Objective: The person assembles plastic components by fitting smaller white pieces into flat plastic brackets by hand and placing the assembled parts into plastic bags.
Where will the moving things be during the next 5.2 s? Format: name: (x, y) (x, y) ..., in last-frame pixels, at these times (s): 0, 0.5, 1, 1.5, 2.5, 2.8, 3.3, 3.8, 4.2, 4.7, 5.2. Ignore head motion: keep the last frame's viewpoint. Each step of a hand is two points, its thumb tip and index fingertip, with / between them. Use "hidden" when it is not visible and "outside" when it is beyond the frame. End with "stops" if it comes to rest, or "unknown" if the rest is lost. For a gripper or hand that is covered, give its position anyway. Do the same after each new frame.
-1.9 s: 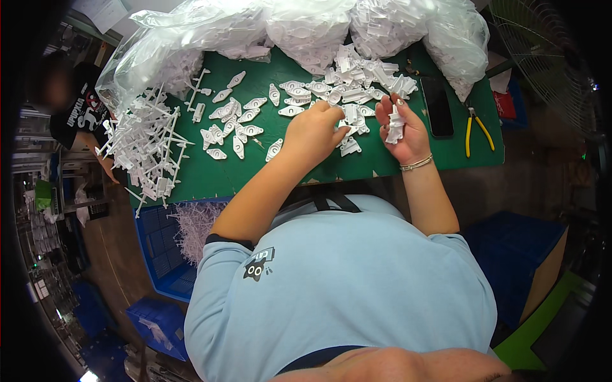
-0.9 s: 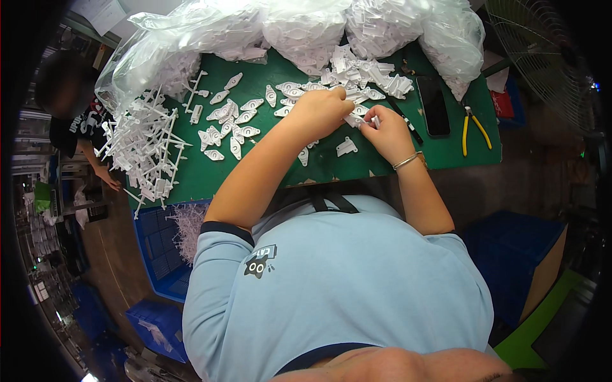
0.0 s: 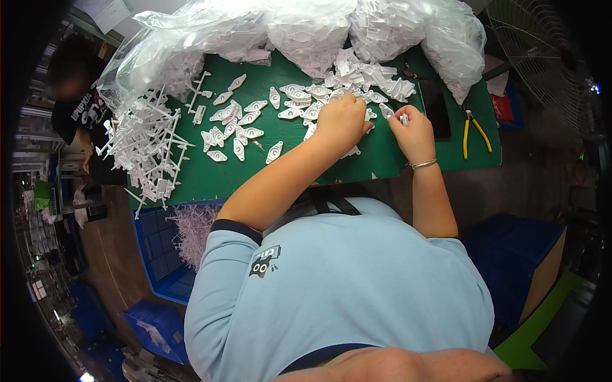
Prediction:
handful of white plastic clips: (404, 118) (388, 105) (360, 117) (393, 120) (342, 99) (366, 89) (435, 101) (403, 128) (419, 122) (404, 85) (406, 107)
bunch of flat white brackets: hidden (308, 97) (277, 140) (299, 124) hidden hidden hidden hidden hidden hidden hidden
left hand: (369, 127)/(356, 112) (317, 102)/(310, 100) (283, 128)/(290, 117) (301, 132)/(289, 132) (299, 112)/(301, 106) (284, 112)/(286, 103) (336, 83)/(345, 73) (363, 97)/(382, 86) (329, 119)/(350, 108) (329, 75)/(344, 65) (336, 82)/(347, 79)
right hand: (393, 116)/(399, 116) (376, 105)/(382, 105) (351, 122)/(355, 112) (384, 124)/(380, 111) (347, 106)/(346, 95) (357, 97)/(356, 83) (446, 92)/(437, 74) (402, 129)/(401, 112) (417, 124)/(420, 109) (407, 86)/(406, 74) (402, 110)/(400, 98)

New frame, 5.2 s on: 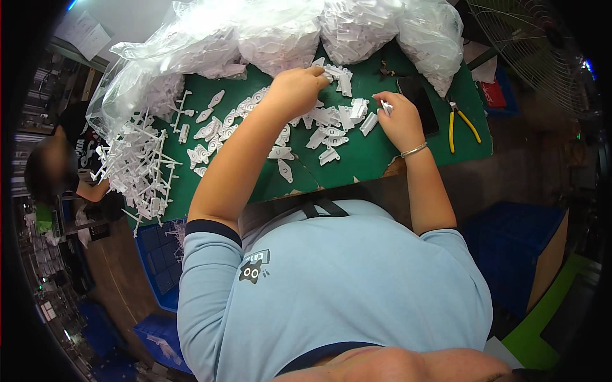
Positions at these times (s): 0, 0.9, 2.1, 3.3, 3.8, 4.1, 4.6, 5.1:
handful of white plastic clips: (385, 107) (383, 127) (371, 102) (353, 104) (362, 97) (362, 98) (356, 101) (358, 92)
left hand: (312, 89)/(323, 84) (345, 136)/(347, 122) (282, 95)/(275, 96) (283, 91)/(275, 92) (283, 91)/(273, 93) (283, 91)/(275, 93) (284, 91)/(275, 93) (295, 93)/(286, 96)
right hand: (381, 110)/(378, 98) (380, 133)/(383, 121) (363, 106)/(369, 99) (345, 109)/(344, 102) (355, 100)/(356, 93) (356, 101)/(356, 93) (353, 103)/(353, 96) (355, 94)/(356, 87)

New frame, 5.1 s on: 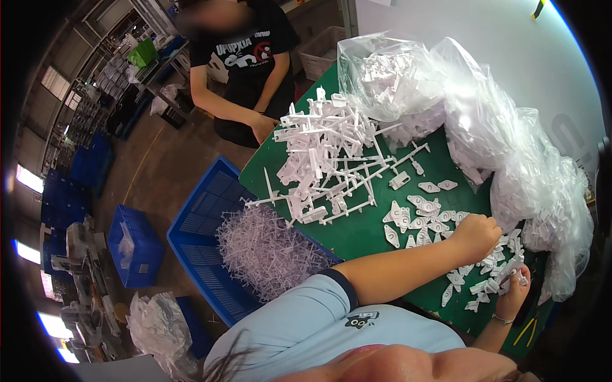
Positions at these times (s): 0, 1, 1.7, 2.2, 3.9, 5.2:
handful of white plastic clips: (514, 271) (510, 259) (506, 259) (507, 258) (496, 280) (500, 258)
left hand: (494, 243)/(490, 239) (486, 264)/(510, 239) (492, 260)/(503, 239) (491, 264)/(498, 248) (494, 257)/(494, 245) (491, 269)/(498, 253)
right hand: (514, 273)/(515, 265) (513, 257)/(511, 252) (507, 259)/(507, 253) (504, 261)/(506, 252) (503, 268)/(501, 267) (509, 256)/(507, 236)

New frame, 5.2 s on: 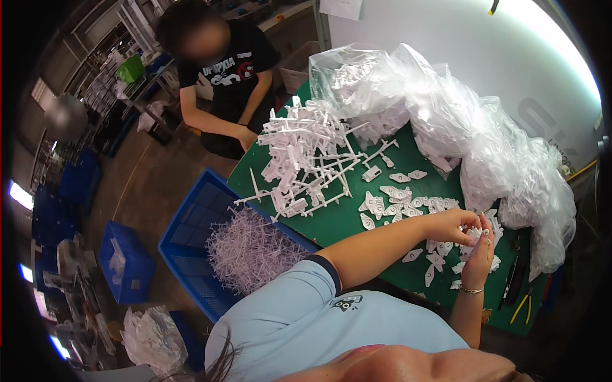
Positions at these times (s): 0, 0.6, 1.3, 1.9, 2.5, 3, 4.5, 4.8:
handful of white plastic clips: (479, 235) (476, 238) (475, 240) (472, 243) (471, 240) (471, 229) (465, 76) hidden
left hand: (471, 247)/(476, 231) (473, 244)/(477, 232) (472, 248)/(476, 238) (469, 253)/(481, 240) (470, 245)/(479, 235) (466, 213)/(473, 206) (471, 215)/(474, 203) (471, 219)/(472, 212)
right hand: (487, 232)/(482, 215) (497, 235)/(486, 221) (493, 232)/(481, 216) (491, 233)/(485, 214) (490, 237)/(481, 221) (487, 235)/(484, 219) (460, 65)/(460, 60) (439, 70)/(441, 73)

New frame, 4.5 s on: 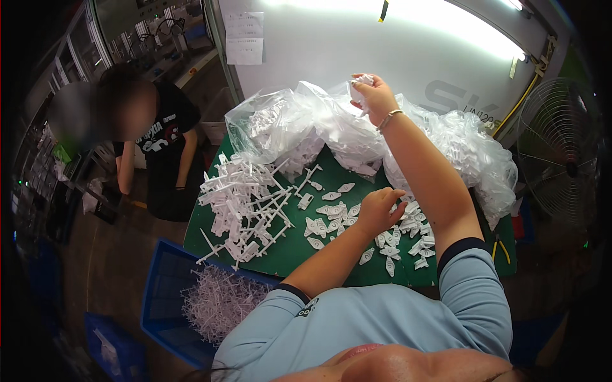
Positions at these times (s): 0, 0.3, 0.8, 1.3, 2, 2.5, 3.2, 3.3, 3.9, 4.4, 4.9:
handful of white plastic clips: hidden hidden hidden hidden hidden (439, 212) (449, 214) (450, 216) (440, 200) (444, 211) (429, 200)
left hand: (404, 203)/(403, 193) (405, 207)/(404, 200) (405, 208)/(404, 203) (395, 198)/(398, 190) (397, 207)/(393, 207) (408, 208)/(404, 203) (402, 208)/(400, 204) (402, 208)/(399, 205) (404, 195)/(401, 192) (394, 205)/(393, 201) (395, 206)/(389, 202)
right hand: (355, 81)/(355, 76) (338, 92)/(341, 92) (341, 92)/(339, 91) (442, 184)/(432, 189) (434, 238)/(441, 228) (433, 216)/(440, 206) (461, 206)/(453, 199) (459, 205)/(450, 201) (433, 203)/(436, 202) (444, 199)/(440, 193) (426, 203)/(429, 198)

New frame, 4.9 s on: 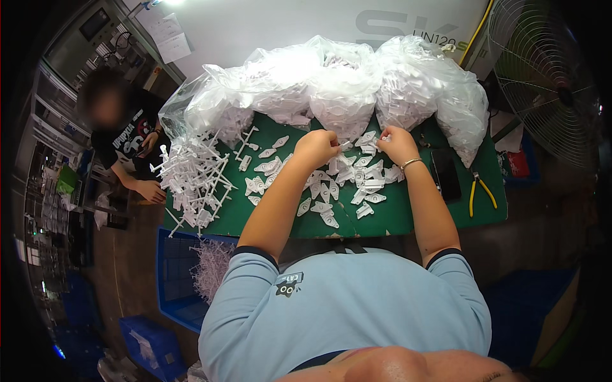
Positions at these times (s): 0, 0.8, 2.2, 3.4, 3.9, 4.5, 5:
handful of white plastic clips: (384, 138) (392, 173) (346, 167) (329, 172) (334, 173) (322, 172) (324, 172)
flat white oval bracket: hidden hidden hidden hidden (376, 132) (378, 130) (365, 149)
left hand: (338, 151)/(333, 147) (382, 170)/(380, 166) (334, 141)/(355, 143) (324, 153)/(335, 147) (329, 162)/(347, 151) (312, 159)/(328, 151) (315, 159)/(331, 153)
right hand: (380, 143)/(385, 137) (393, 160)/(392, 153) (364, 151)/(360, 136) (376, 155)/(371, 142) (371, 140)/(365, 131) (385, 137)/(383, 130) (372, 149)/(371, 143)

